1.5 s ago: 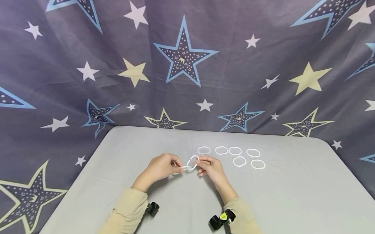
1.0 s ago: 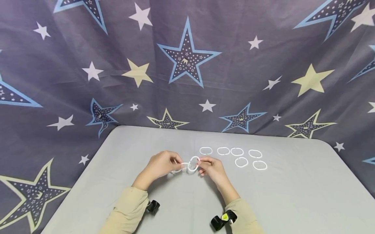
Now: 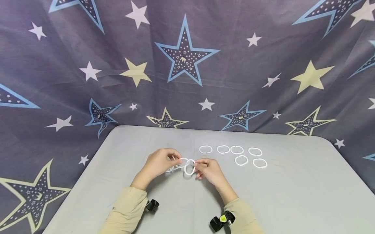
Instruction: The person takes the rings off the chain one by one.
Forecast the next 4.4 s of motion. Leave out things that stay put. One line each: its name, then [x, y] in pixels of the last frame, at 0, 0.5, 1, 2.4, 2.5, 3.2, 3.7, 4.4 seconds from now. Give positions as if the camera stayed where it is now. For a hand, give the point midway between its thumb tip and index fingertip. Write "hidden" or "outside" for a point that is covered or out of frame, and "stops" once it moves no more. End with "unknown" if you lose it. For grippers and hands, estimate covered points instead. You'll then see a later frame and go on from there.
white plastic ring: [189, 167] [188, 169] [188, 169] [198, 165] [200, 165] [216, 159] [221, 158] [224, 158]
right hand: [191, 164] [189, 165] [189, 166] [199, 163] [201, 162] [218, 158] [223, 158] [225, 159]

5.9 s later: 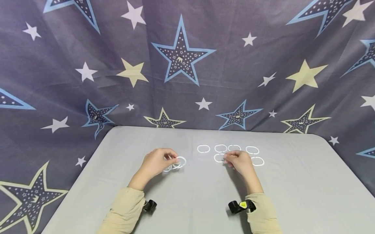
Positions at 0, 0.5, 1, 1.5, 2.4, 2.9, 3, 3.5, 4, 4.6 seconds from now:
white plastic ring: [179, 162] [178, 161] [177, 160] [177, 159] [175, 159] [174, 158] [174, 158] [173, 158] stops
left hand: [175, 159] [173, 157] [173, 157] [173, 156] [171, 155] [170, 154] [170, 155] [169, 154] stops
right hand: [221, 155] [211, 155] [202, 156] [194, 159] [181, 163] [175, 162] [174, 162] stops

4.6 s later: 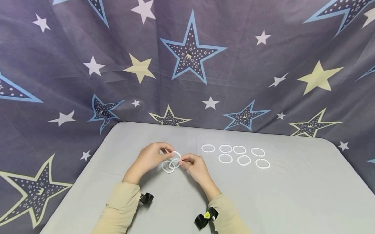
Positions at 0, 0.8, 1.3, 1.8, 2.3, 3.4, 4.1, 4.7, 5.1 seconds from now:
white plastic ring: [175, 157] [174, 157] [173, 158] [169, 159] [166, 159] [165, 155] [169, 151] [173, 149] [179, 147]
left hand: [171, 153] [167, 155] [164, 156] [163, 158] [162, 159] [161, 150] [166, 146] [171, 144] [178, 143]

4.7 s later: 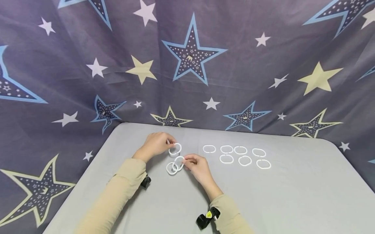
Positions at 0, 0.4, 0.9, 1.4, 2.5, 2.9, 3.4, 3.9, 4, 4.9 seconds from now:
white plastic ring: [175, 150] [180, 147] [189, 148] [192, 148] stops
left hand: [173, 145] [179, 143] [186, 145] [189, 144] [173, 156] [168, 162] [167, 166] [167, 162] [168, 161] [169, 159]

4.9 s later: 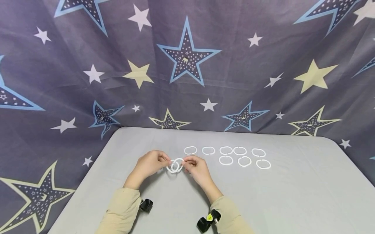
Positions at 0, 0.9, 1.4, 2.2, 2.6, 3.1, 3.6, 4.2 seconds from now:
white plastic ring: [178, 165] [181, 163] [187, 160] [199, 159] [204, 159] [207, 159] stops
right hand: [179, 161] [182, 159] [188, 157] [201, 158] [205, 157] [209, 158] [211, 160] [212, 163]

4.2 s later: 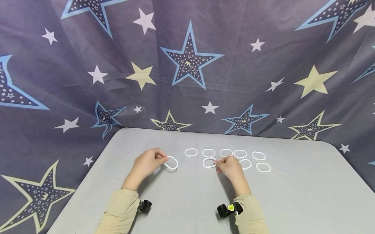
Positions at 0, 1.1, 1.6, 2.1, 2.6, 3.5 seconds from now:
white plastic ring: [171, 162] [173, 160] [178, 160] [186, 161] [191, 160] [192, 162]
left hand: [164, 158] [166, 155] [170, 157] [178, 157] [183, 156] [184, 160]
right hand: [212, 164] [210, 158] [209, 152] stops

